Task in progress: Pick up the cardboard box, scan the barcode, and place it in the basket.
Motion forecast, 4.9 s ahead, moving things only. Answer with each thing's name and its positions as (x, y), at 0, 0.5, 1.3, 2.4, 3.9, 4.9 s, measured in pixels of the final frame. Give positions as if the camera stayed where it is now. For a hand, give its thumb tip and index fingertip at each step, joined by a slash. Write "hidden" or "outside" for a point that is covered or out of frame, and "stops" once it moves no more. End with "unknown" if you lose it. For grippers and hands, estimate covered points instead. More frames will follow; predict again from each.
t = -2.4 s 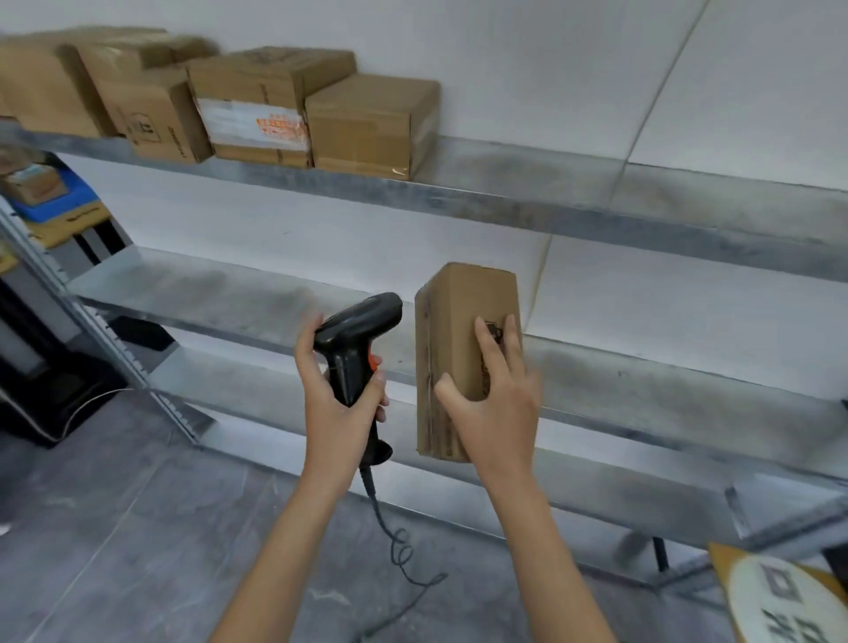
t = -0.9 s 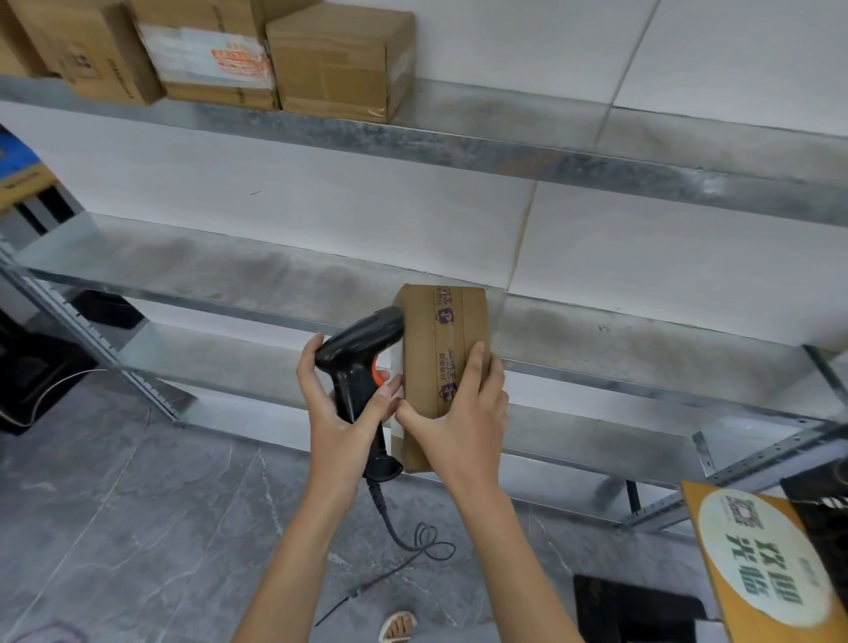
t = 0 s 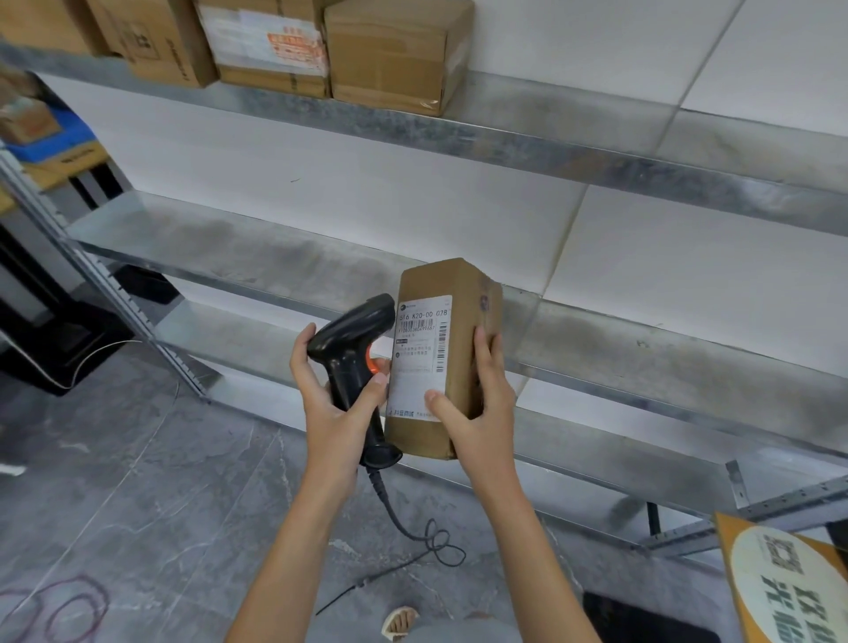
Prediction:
black barcode scanner: (350, 359) (343, 361) (363, 365) (451, 364) outside outside
narrow cardboard box with purple-printed tape: (444, 358) (482, 348) (494, 352) (609, 378) outside outside
left hand: (383, 372)/(316, 319) (361, 386)/(325, 313) (380, 392)/(346, 318) (461, 392)/(446, 322) outside outside
right hand: (427, 395)/(479, 321) (452, 385)/(503, 319) (462, 387)/(516, 320) (571, 410)/(645, 353) unknown

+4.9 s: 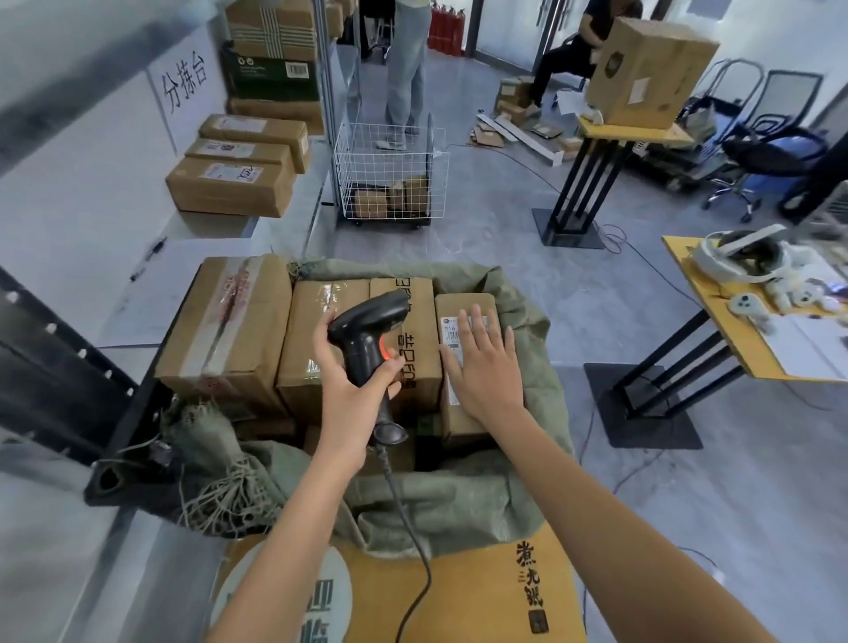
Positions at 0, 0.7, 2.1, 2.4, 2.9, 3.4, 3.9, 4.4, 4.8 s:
black barcode scanner: (364, 342) (365, 361) (324, 428) outside hidden hidden hidden hidden hidden
narrow cardboard box with purple-printed tape: (470, 361) (468, 354) (482, 346) (482, 346) hidden hidden hidden hidden hidden
left hand: (402, 363)/(344, 307) (396, 380)/(344, 323) (354, 437)/(282, 395) (204, 625)/outside unknown
right hand: (445, 345)/(464, 310) (434, 373)/(447, 334) (397, 378)/(396, 332) (227, 500)/(210, 422) unknown

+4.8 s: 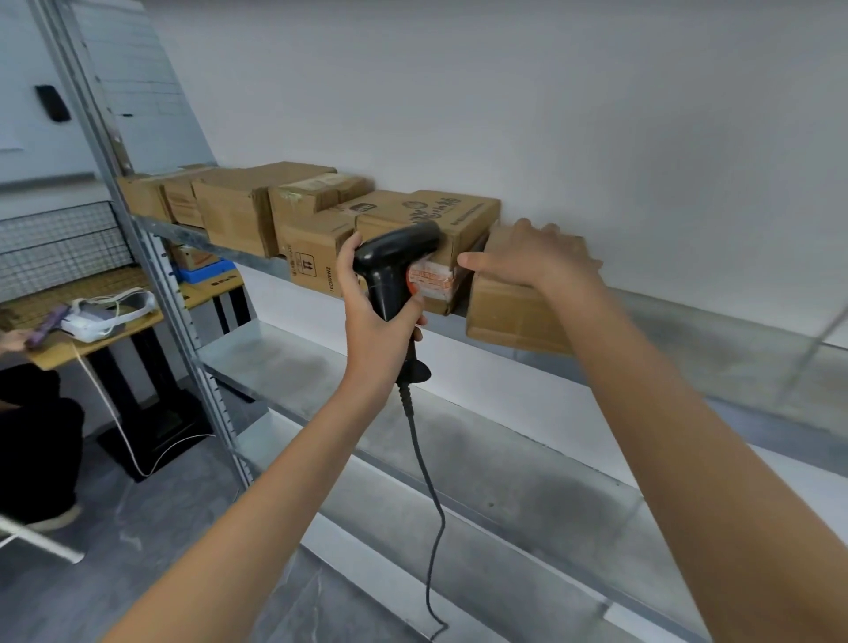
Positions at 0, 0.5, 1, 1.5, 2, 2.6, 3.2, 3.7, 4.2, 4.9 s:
black barcode scanner: (390, 273) (383, 280) (366, 349) (318, 497) (247, 567) (151, 605) (71, 639) outside outside outside
plain cardboard box with blue-marked label: (530, 294) (540, 302) (526, 349) (422, 528) (365, 580) (296, 602) (241, 595) (258, 556) (293, 559) (291, 552)
left hand: (415, 301)/(361, 237) (408, 308)/(353, 241) (395, 377)/(338, 312) (348, 515)/(293, 455) (283, 592)/(217, 524) (203, 622)/(116, 563) outside/(27, 605) outside/(6, 626) outside outside
right hand: (459, 256)/(522, 230) (474, 277)/(525, 264) (445, 373)/(502, 304) (377, 579)/(448, 492) (316, 607)/(358, 554) outside/(353, 540) (213, 615)/(281, 535) (229, 596)/(283, 519) (257, 606)/(307, 532) (251, 600)/(302, 527)

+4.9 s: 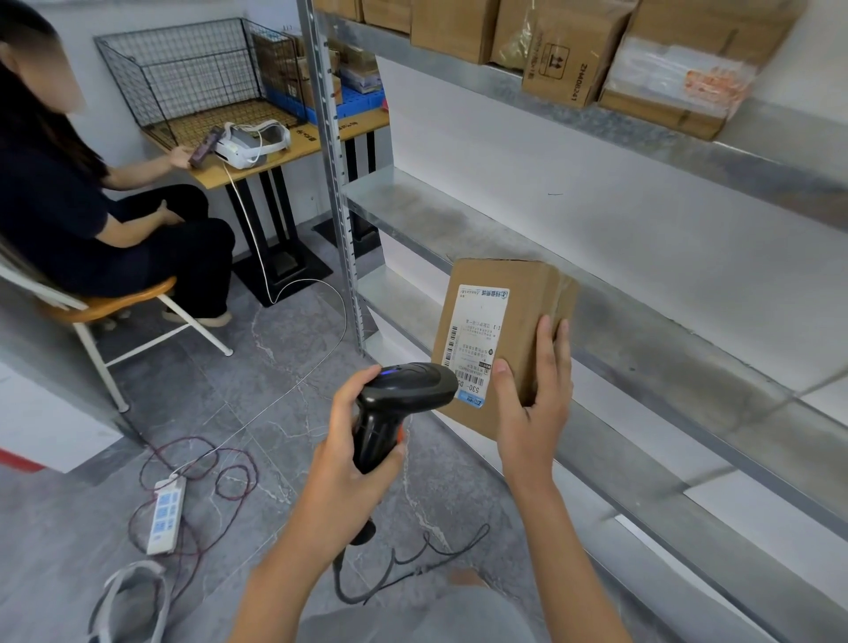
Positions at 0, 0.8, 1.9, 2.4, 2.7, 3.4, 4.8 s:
black barcode scanner: (387, 412) (423, 419) outside hidden hidden hidden hidden
plain cardboard box with blue-marked label: (504, 345) (556, 386) hidden hidden hidden hidden hidden
left hand: (396, 444)/(386, 377) (425, 457)/(423, 382) outside unknown
right hand: (498, 362)/(546, 316) (550, 407)/(605, 365) unknown

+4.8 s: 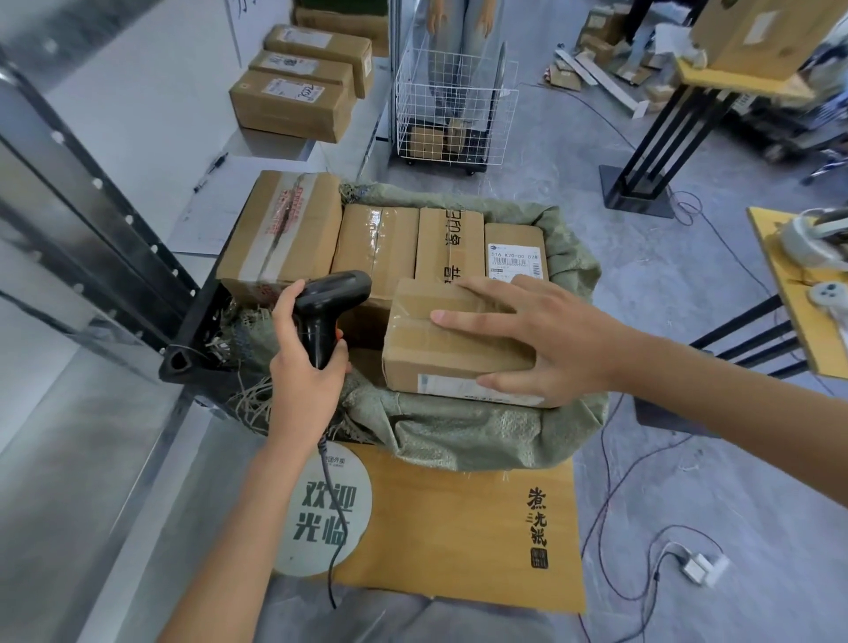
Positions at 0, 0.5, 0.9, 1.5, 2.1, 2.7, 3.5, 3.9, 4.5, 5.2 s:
black barcode scanner: (322, 317) (321, 316) (323, 314) (318, 317) (319, 317) (317, 318) (241, 460) outside hidden hidden
plain cardboard box with blue-marked label: (466, 342) (484, 331) (487, 303) (491, 331) (465, 357) (461, 363) (503, 388) (503, 388) hidden hidden
left hand: (340, 341)/(302, 281) (336, 340)/(305, 280) (336, 342)/(307, 280) (334, 343)/(302, 283) (333, 340)/(299, 281) (332, 344)/(297, 282) (284, 476)/(194, 445) unknown
right hand: (476, 376)/(433, 309) (481, 350)/(431, 289) (481, 321)/(437, 259) (476, 329)/(431, 271) (466, 382)/(435, 343) (467, 380)/(437, 343) (449, 375)/(416, 331) (124, 634)/(48, 551) unknown

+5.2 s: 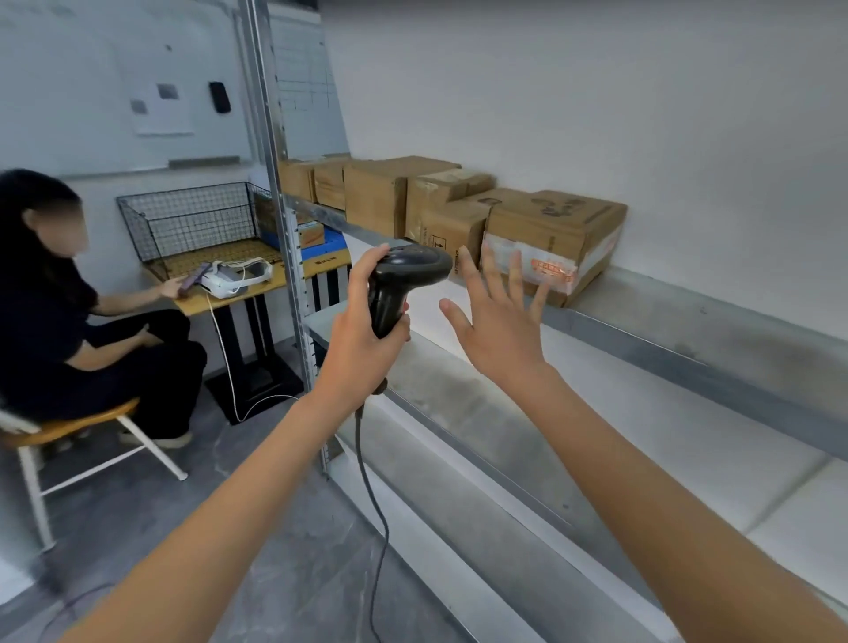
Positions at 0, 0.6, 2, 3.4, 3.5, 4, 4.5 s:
black barcode scanner: (398, 285) (440, 222) (391, 299) (384, 366) (386, 370) (345, 345) (355, 362)
printed cardboard box with white and orange tape: (554, 244) (547, 242) (505, 322) (439, 442) (444, 450) (465, 441) (449, 435)
left hand: (404, 317)/(385, 245) (445, 254)/(433, 187) (412, 324)/(377, 263) (392, 388)/(387, 328) (396, 393)/(389, 332) (355, 371)/(342, 310) (358, 390)/(357, 327)
right hand: (445, 296)/(467, 245) (486, 192)/(544, 181) (429, 315)/(501, 281) (376, 421)/(478, 413) (387, 429)/(479, 413) (432, 446)/(496, 427) (417, 440)/(480, 416)

